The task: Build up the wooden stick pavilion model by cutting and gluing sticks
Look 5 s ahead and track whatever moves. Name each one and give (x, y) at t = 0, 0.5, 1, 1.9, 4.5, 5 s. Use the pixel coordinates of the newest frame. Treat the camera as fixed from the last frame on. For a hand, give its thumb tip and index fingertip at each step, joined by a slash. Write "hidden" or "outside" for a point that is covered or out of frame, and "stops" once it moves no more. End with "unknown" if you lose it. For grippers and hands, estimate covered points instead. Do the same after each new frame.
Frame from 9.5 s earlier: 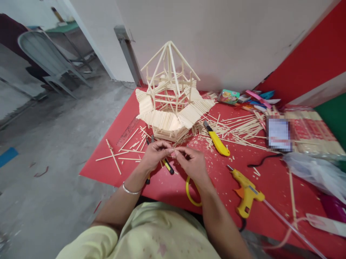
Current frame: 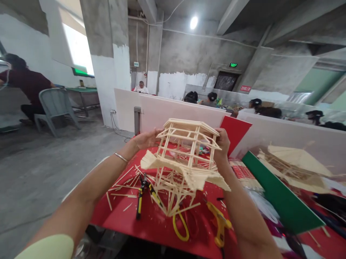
wooden stick pavilion model: (184, 160) (183, 152) (177, 146) (177, 155) (157, 138) (158, 139)
left hand: (157, 129)/(166, 133) (162, 130)/(168, 125) (164, 124)/(166, 121) (157, 130)/(165, 125) (148, 147)/(146, 151) (145, 151)/(145, 150)
right hand: (207, 135)/(210, 131) (207, 130)/(206, 125) (201, 135)/(197, 129) (205, 140)/(202, 136) (165, 148)/(166, 148) unknown

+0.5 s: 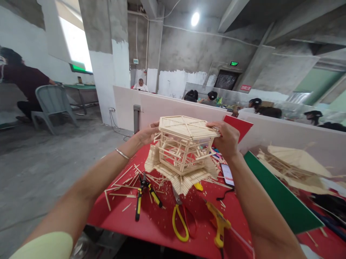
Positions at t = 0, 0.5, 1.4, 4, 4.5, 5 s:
wooden stick pavilion model: (184, 153) (178, 146) (177, 155) (157, 137) stops
left hand: (162, 130)/(168, 124) (164, 123)/(166, 120) (157, 130)/(165, 125) (147, 146)/(146, 150) (144, 150)/(144, 149) unknown
right hand: (209, 130)/(207, 125) (202, 135)/(198, 129) (206, 140)/(203, 136) (165, 147)/(165, 148) unknown

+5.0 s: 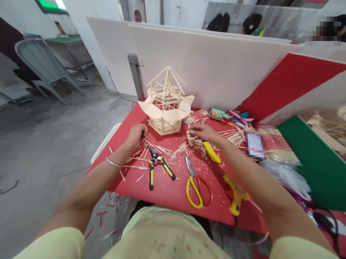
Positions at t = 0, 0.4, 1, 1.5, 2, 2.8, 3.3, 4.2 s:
yellow hot glue gun: (237, 193) (237, 193) (237, 193) (237, 193) (237, 193) (237, 193) (236, 193) (210, 125)
right hand: (189, 133)/(188, 131) (178, 149)/(175, 144) (181, 152)/(179, 153) (179, 155)/(175, 153) (179, 154)/(175, 152) (183, 161)/(181, 159) (235, 200)/(246, 205) (211, 135)/(215, 132)

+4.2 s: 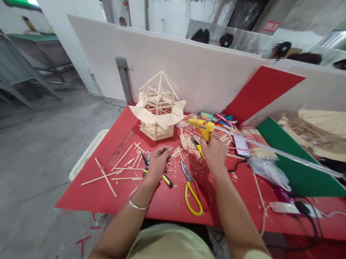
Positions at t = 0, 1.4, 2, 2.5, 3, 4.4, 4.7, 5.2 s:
yellow hot glue gun: (204, 128) (194, 129) (199, 125) (199, 124) (197, 125) (192, 122) (181, 125) (200, 140)
right hand: (205, 138)/(209, 135) (195, 137)/(198, 134) (198, 132)/(198, 132) (195, 132)/(194, 132) (195, 133)/(194, 132) (188, 128)/(189, 131) (179, 132)/(182, 133) (202, 154)/(204, 152)

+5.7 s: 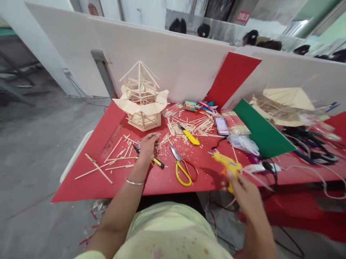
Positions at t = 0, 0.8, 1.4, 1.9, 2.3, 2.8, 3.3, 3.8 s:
left hand: (161, 135)/(160, 136) (147, 133)/(147, 134) (151, 129)/(149, 131) (143, 130)/(140, 125) (142, 129)/(135, 122) stops

